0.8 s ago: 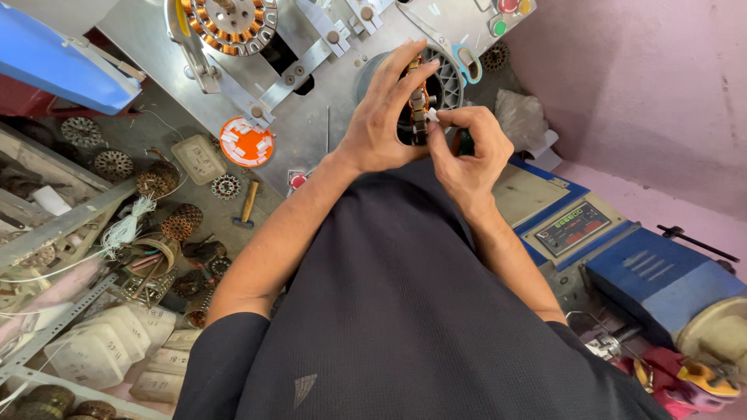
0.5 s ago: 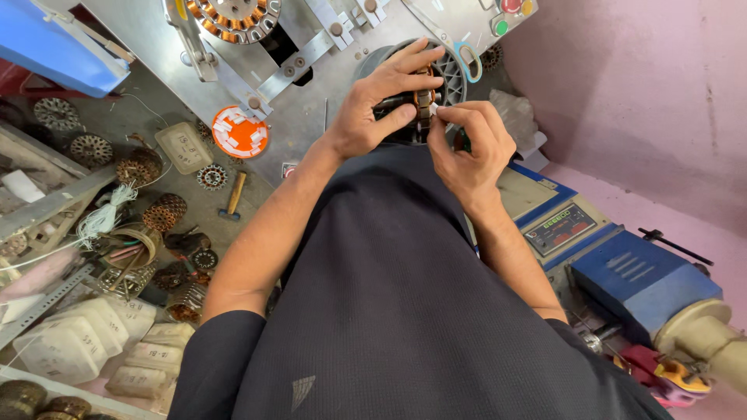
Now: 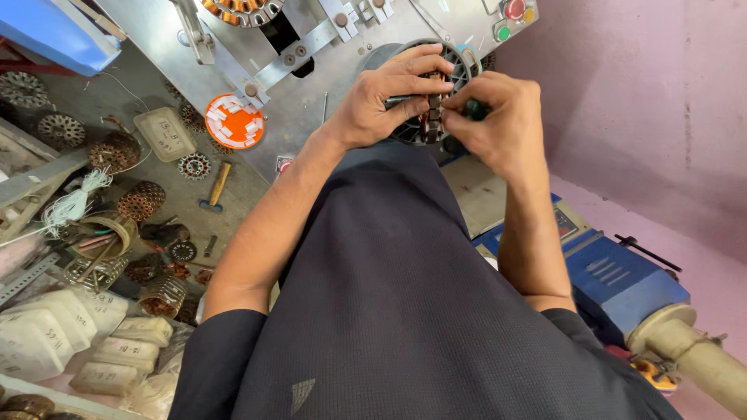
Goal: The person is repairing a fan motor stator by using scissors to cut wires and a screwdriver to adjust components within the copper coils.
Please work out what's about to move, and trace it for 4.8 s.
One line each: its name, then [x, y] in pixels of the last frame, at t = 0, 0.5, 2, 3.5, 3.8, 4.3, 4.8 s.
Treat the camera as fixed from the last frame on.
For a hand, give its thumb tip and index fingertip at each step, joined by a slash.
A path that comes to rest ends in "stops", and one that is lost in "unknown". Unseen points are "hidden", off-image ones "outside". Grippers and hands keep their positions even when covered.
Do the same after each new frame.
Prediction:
copper-wound stator on a steel shaft: [434, 105] [432, 106] [443, 93] [459, 96] [454, 102] [439, 118] [439, 118]
green-handled screwdriver: [473, 110] [483, 91] [509, 137] [536, 80] [512, 65] [580, 135] [473, 200]
left hand: [427, 107]/[448, 85] [426, 123]/[445, 82] [433, 123]/[453, 63] [449, 101]/[464, 79] [445, 102]/[461, 82] [340, 113]/[334, 97] [268, 139]/[261, 134]
right hand: [447, 113]/[451, 100] [445, 107]/[451, 96] [481, 127]/[550, 131] [503, 83]/[562, 64] [488, 81]/[530, 51] [544, 115]/[615, 127] [457, 187]/[494, 183]

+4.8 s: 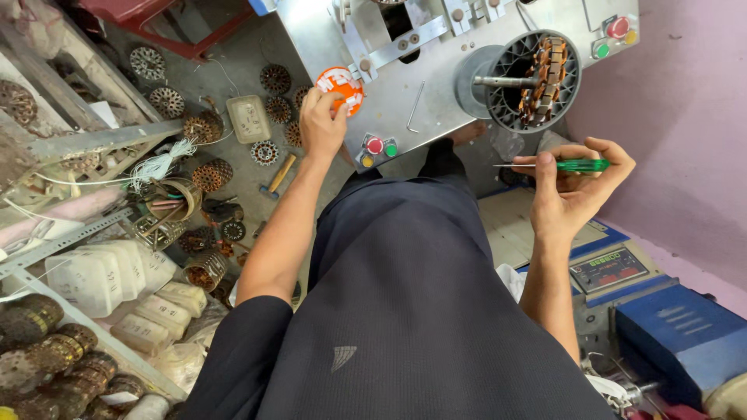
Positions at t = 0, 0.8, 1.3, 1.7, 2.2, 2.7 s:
copper-wound stator on a steel shaft: [544, 82] [544, 82] [544, 82] [544, 82] [477, 82] [482, 75]
green-handled screwdriver: [560, 166] [607, 150] [608, 133] [549, 135] [523, 115] [511, 103]
small white insulation strip: hidden hidden [550, 128] [524, 122] [500, 86] [495, 69]
left hand: [346, 108]/[340, 100] [359, 105]/[357, 98] [538, 135]/[537, 125] [517, 121]/[520, 111] [465, 81]/[493, 37] [472, 76]/[494, 48]
right hand: [545, 151]/[586, 148] [588, 137]/[579, 119] [557, 130]/[569, 117] [527, 123]/[535, 113] [502, 94]/[514, 86] [496, 76]/[505, 68]

